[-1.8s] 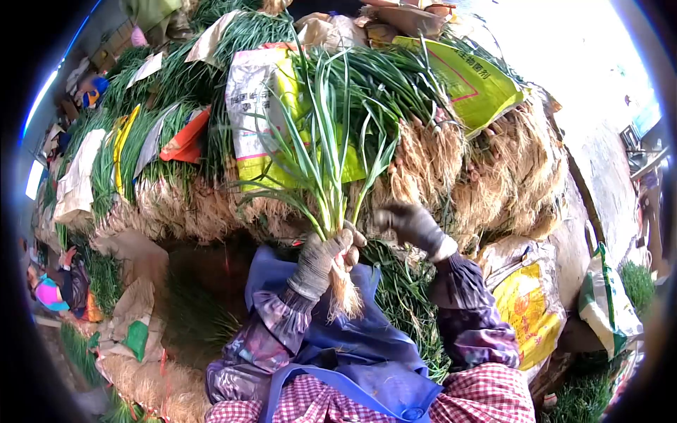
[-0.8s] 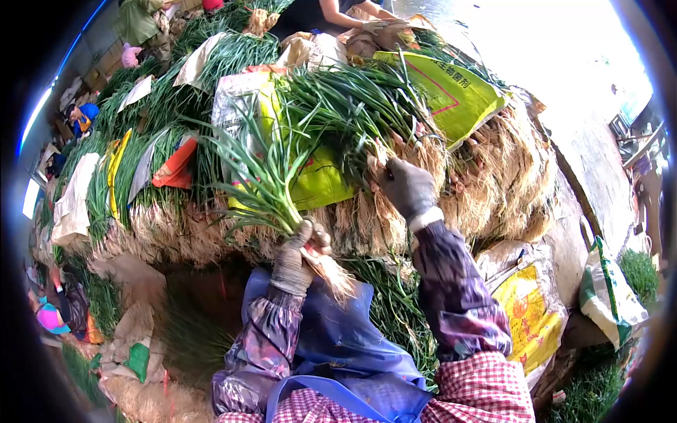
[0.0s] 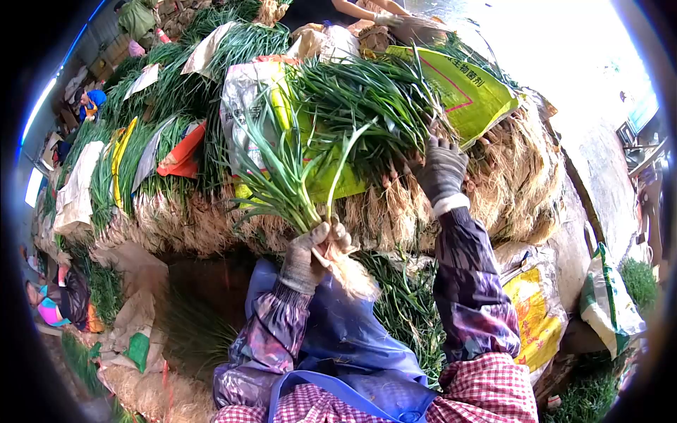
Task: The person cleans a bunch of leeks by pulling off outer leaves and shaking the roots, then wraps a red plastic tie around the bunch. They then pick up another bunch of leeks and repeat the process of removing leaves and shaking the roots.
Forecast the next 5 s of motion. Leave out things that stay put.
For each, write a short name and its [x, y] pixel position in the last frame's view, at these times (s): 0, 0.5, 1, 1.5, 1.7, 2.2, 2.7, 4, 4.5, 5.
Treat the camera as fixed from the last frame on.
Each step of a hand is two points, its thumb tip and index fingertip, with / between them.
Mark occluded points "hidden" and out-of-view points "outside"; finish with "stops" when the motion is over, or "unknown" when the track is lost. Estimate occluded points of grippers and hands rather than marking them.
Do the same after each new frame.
bunch of green leeks: [301, 206] [279, 222] [275, 211] [306, 213] [315, 218] [313, 231] [311, 234] [299, 233] [306, 237] [283, 239]
single leek with roots: hidden hidden hidden [384, 144] [358, 182] [362, 206] [354, 212] [346, 219] [350, 211] [315, 210]
left hand: [325, 224]/[334, 220] [290, 244]/[303, 233] [300, 221]/[303, 222] [344, 229]/[342, 226] [353, 231]/[348, 223] [345, 247]/[347, 243] [339, 244]/[343, 246] [332, 247]/[336, 242] [333, 261]/[334, 249] [298, 263]/[311, 248]
right hand: [406, 162]/[424, 146] [374, 257]/[381, 253] [386, 176]/[394, 177] [385, 166]/[387, 167] [362, 208]/[361, 207] [363, 232]/[366, 230] [368, 227]/[372, 209] [390, 277]/[394, 269] [347, 227]/[344, 235] [369, 244]/[380, 244]

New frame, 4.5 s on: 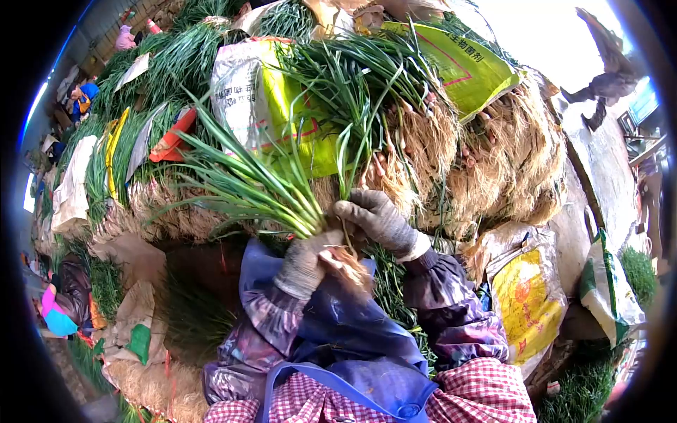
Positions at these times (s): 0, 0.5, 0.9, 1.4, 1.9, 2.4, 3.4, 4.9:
bunch of green leeks: [298, 214] [271, 215] [288, 218] [287, 214] [301, 200] [311, 209] [261, 210] [296, 212]
single leek with roots: [344, 185] [304, 183] hidden hidden hidden hidden hidden hidden
left hand: [328, 238]/[329, 227] [287, 241]/[301, 225] [333, 237]/[333, 229] [309, 236]/[317, 228] [328, 211]/[330, 201] [326, 235]/[338, 225] [287, 221]/[292, 214] [311, 240]/[314, 228]
right hand: [341, 202]/[338, 210] [365, 221]/[377, 221] [382, 141]/[388, 142] [360, 204]/[369, 202] [338, 186]/[348, 186] [350, 180]/[343, 192] [380, 274]/[385, 267] [353, 232]/[349, 203]

